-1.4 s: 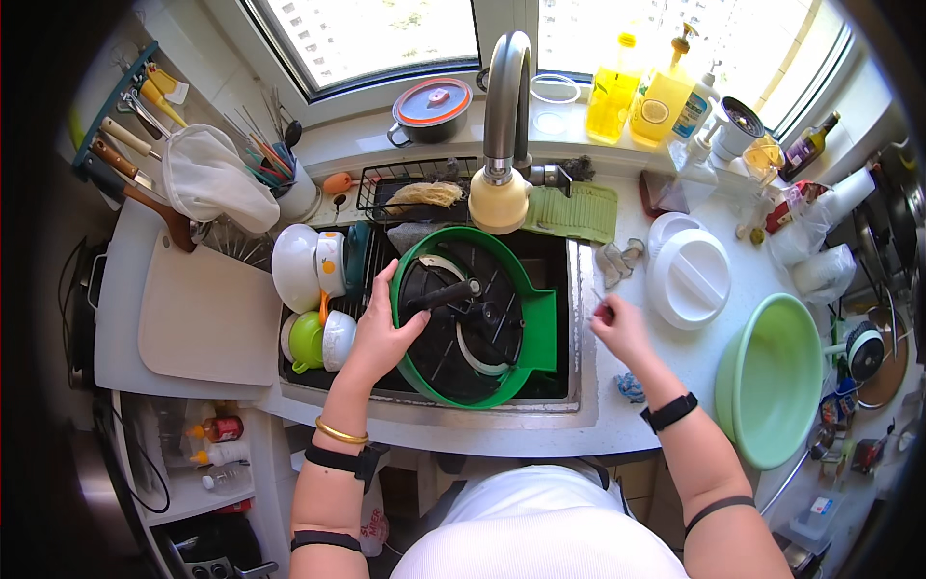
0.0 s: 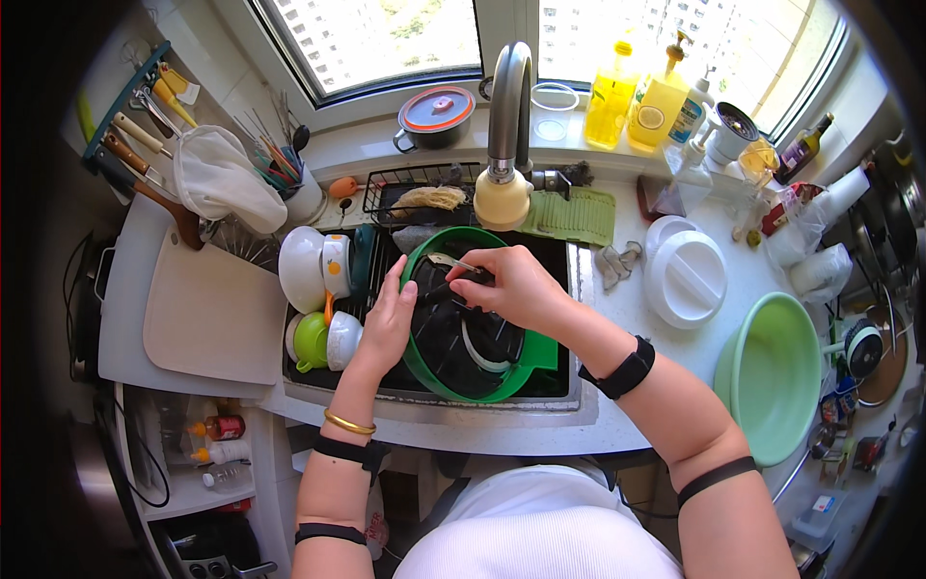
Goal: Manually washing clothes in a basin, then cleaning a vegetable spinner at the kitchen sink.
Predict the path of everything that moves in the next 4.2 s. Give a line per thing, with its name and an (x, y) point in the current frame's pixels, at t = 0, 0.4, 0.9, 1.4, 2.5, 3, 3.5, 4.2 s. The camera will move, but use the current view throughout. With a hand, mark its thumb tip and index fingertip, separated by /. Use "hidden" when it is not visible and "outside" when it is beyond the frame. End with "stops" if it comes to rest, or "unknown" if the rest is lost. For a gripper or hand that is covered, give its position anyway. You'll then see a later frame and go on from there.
right hand: (459, 289)/(461, 282) (461, 288)/(463, 281) (487, 327)/(501, 301) (479, 321)/(494, 303) (490, 330)/(497, 311) (491, 331)/(491, 307) (480, 325)/(502, 316) (492, 330)/(494, 305)

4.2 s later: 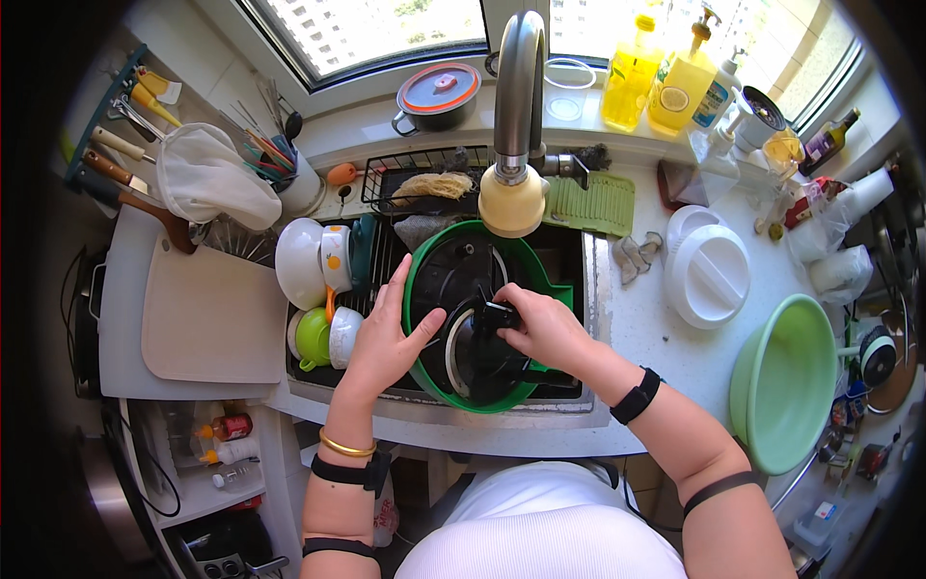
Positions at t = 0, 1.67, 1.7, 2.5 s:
left hand: (447, 317)/(408, 256) (424, 327)/(405, 271) (425, 327)/(406, 271) (460, 347)/(434, 282)
right hand: (501, 330)/(504, 303) (488, 334)/(516, 321) (489, 333)/(516, 320) (525, 344)/(534, 320)

